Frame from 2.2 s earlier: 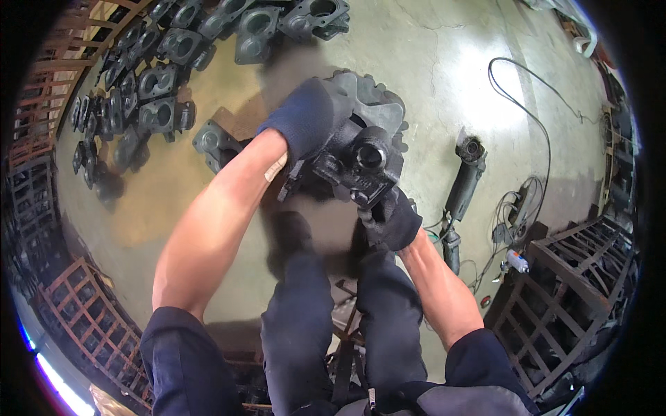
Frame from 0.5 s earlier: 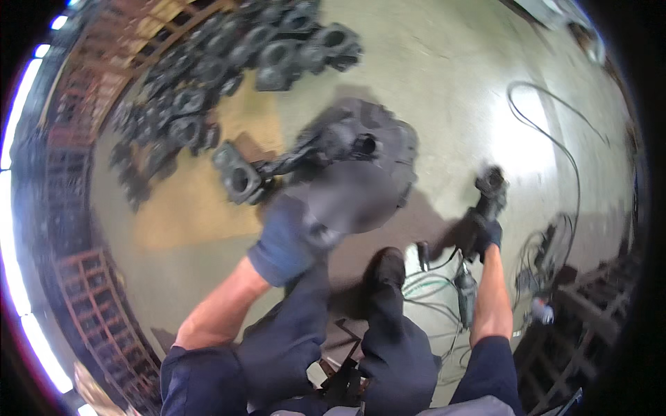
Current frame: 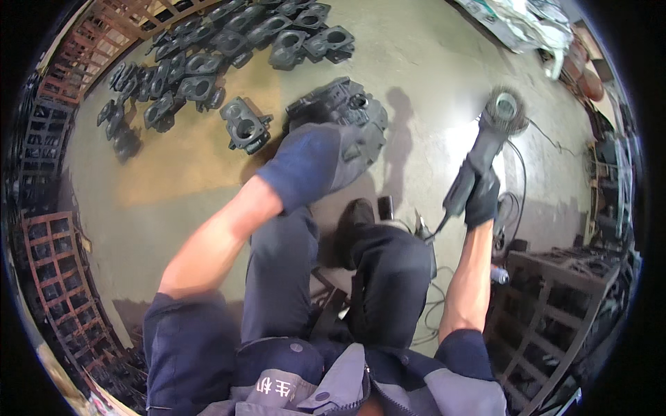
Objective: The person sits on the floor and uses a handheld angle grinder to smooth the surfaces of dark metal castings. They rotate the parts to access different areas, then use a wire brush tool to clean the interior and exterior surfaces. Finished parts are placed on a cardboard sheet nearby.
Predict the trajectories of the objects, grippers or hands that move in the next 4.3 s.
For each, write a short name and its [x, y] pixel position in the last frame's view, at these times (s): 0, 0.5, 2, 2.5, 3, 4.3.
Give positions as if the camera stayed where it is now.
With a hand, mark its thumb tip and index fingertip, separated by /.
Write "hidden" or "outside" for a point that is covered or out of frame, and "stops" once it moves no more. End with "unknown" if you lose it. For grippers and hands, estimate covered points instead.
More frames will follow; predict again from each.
angle grinder with wire cup brush: [484, 151] [500, 118] [440, 131] [429, 137] [427, 136] [415, 129]
left hand: [357, 161]/[358, 140] [471, 211]/[462, 170] [450, 173]/[451, 155] [455, 195]/[454, 173] [449, 175]/[451, 156] [447, 173]/[440, 148]
right hand: [475, 161]/[468, 156] [516, 128]/[489, 116] [420, 129]/[434, 112] [410, 141]/[420, 132] [410, 138]/[420, 122] [403, 135]/[411, 114]

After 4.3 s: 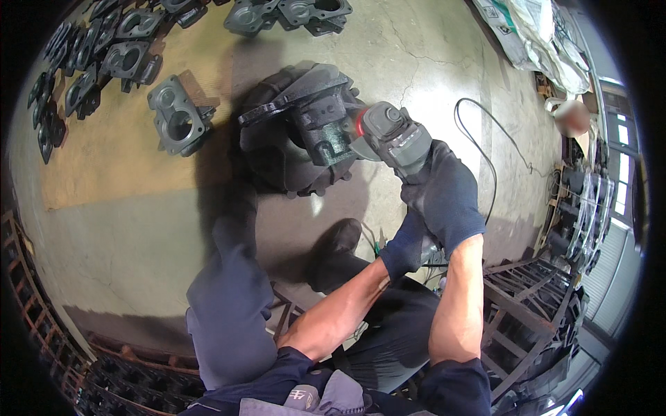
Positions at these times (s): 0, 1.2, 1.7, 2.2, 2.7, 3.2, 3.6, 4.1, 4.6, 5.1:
left hand: [445, 230]/[443, 196] [449, 233]/[447, 198] [443, 223]/[443, 192] [437, 211]/[442, 194] [446, 225]/[443, 193] [443, 229]/[441, 198] [444, 226]/[444, 198] [447, 230]/[450, 206] [447, 222]/[450, 201] [452, 227]/[451, 199]

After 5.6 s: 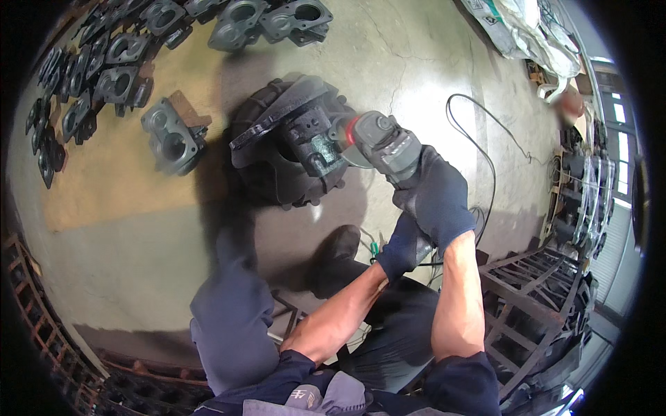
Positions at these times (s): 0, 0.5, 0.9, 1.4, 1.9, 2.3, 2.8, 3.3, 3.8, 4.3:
dark metal casting with flange and bore: [306, 132] [306, 132] [306, 132] [306, 132] [306, 132] [306, 132] [306, 132] [306, 132] [296, 132] [275, 142]
angle grinder with wire cup brush: [402, 160] [386, 160] [445, 173] [404, 194] [370, 169] [362, 165] [370, 169] stops
straight die grinder: hidden hidden hidden hidden hidden [399, 266] [387, 267] [389, 260] [470, 243] [445, 201]
left hand: [438, 230]/[435, 204] [431, 230]/[427, 205] [457, 246]/[450, 218] [400, 241]/[389, 224] [371, 202]/[362, 195] [358, 192]/[345, 189] [355, 198]/[341, 188] [369, 217]/[377, 198] [272, 100]/[262, 86] [268, 117]/[267, 119]
right hand: [398, 190]/[412, 161] [390, 190]/[404, 163] [435, 193]/[448, 173] [407, 198]/[393, 188] [360, 186]/[362, 177] [372, 203]/[373, 199] [375, 275]/[388, 265] [373, 266]/[380, 262] [460, 242]/[462, 228] [426, 212]/[422, 199]

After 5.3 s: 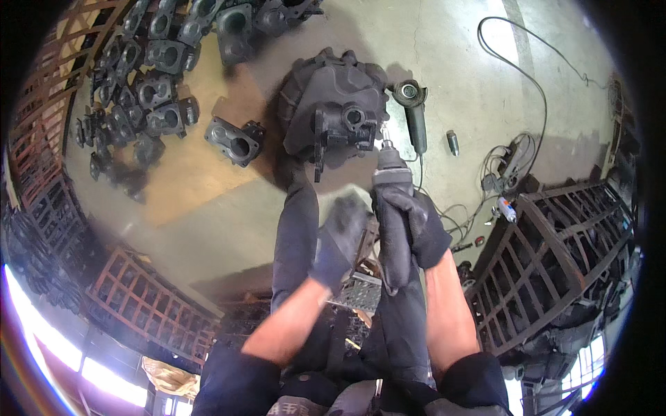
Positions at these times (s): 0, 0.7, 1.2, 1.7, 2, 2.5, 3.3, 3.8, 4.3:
straight die grinder: [393, 198] [361, 183] [376, 166] [377, 146] [361, 139] [364, 129] [357, 115] [347, 115] [356, 123]
left hand: [359, 204]/[352, 191] [385, 221]/[379, 212] [411, 197]/[404, 192] [413, 159]/[424, 164] [400, 140]/[418, 153] [399, 121]/[422, 133] [386, 101]/[419, 110] [375, 95]/[400, 108] [386, 106]/[410, 119]
right hand: [393, 203]/[385, 191] [388, 151]/[364, 161] [389, 132]/[372, 155] [389, 129]/[377, 127] [381, 129]/[369, 123] [390, 121]/[378, 120] [382, 114]/[370, 114] [380, 113]/[369, 112] [388, 115]/[375, 113]

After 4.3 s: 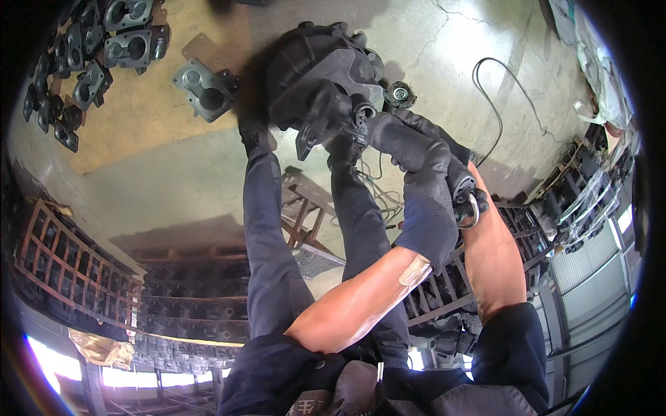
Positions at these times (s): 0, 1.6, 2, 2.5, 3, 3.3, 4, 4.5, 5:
dark metal casting with flange and bore: [332, 115] [332, 115] [332, 115] [332, 115] [332, 115] [330, 106] [334, 113] [351, 126] [354, 112]
straight die grinder: [403, 145] [387, 153] [388, 151] [394, 178] [421, 193] [414, 165] [400, 142] [393, 147] [393, 147]
left hand: [437, 145]/[451, 165] [411, 167]/[416, 179] [415, 166]/[420, 180] [410, 216]/[403, 206] [371, 193]/[367, 169] [327, 99]/[322, 86] [330, 100]/[332, 92] [344, 130]/[348, 110] [358, 109]/[347, 85]
right hand: [400, 125]/[385, 116] [398, 126]/[378, 124] [396, 131]/[382, 122] [409, 154]/[384, 157] [425, 195]/[417, 185] [414, 161]/[414, 160] [395, 139]/[395, 135] [410, 144]/[419, 143] [409, 136]/[412, 137]

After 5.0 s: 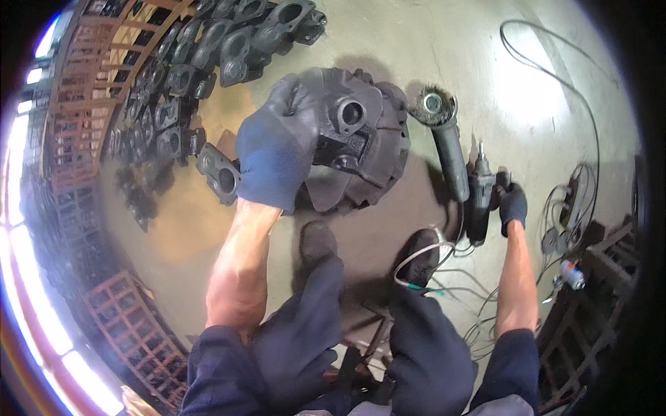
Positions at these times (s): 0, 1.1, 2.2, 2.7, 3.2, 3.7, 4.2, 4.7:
dark metal casting with flange and bore: [333, 125] [354, 138] [358, 144] [360, 144] [360, 144] [343, 141] [338, 152] [279, 283]
short steel cylinder plug: [504, 183] [393, 87] [366, 107] [321, 121] [328, 121] [459, 190] [497, 217] [542, 200]
left hand: [310, 103]/[289, 87] [309, 110]/[314, 101] [322, 115]/[332, 101] [323, 115]/[334, 99] [320, 114]/[331, 103] [311, 111]/[322, 100] [315, 134]/[314, 126] [129, 321]/[137, 274]
right hand: [499, 186]/[506, 187] [398, 100]/[398, 92] [358, 126]/[356, 89] [286, 92]/[312, 104] [287, 70]/[311, 99] [510, 144]/[507, 165] [506, 177]/[506, 182] [338, 289]/[333, 241]

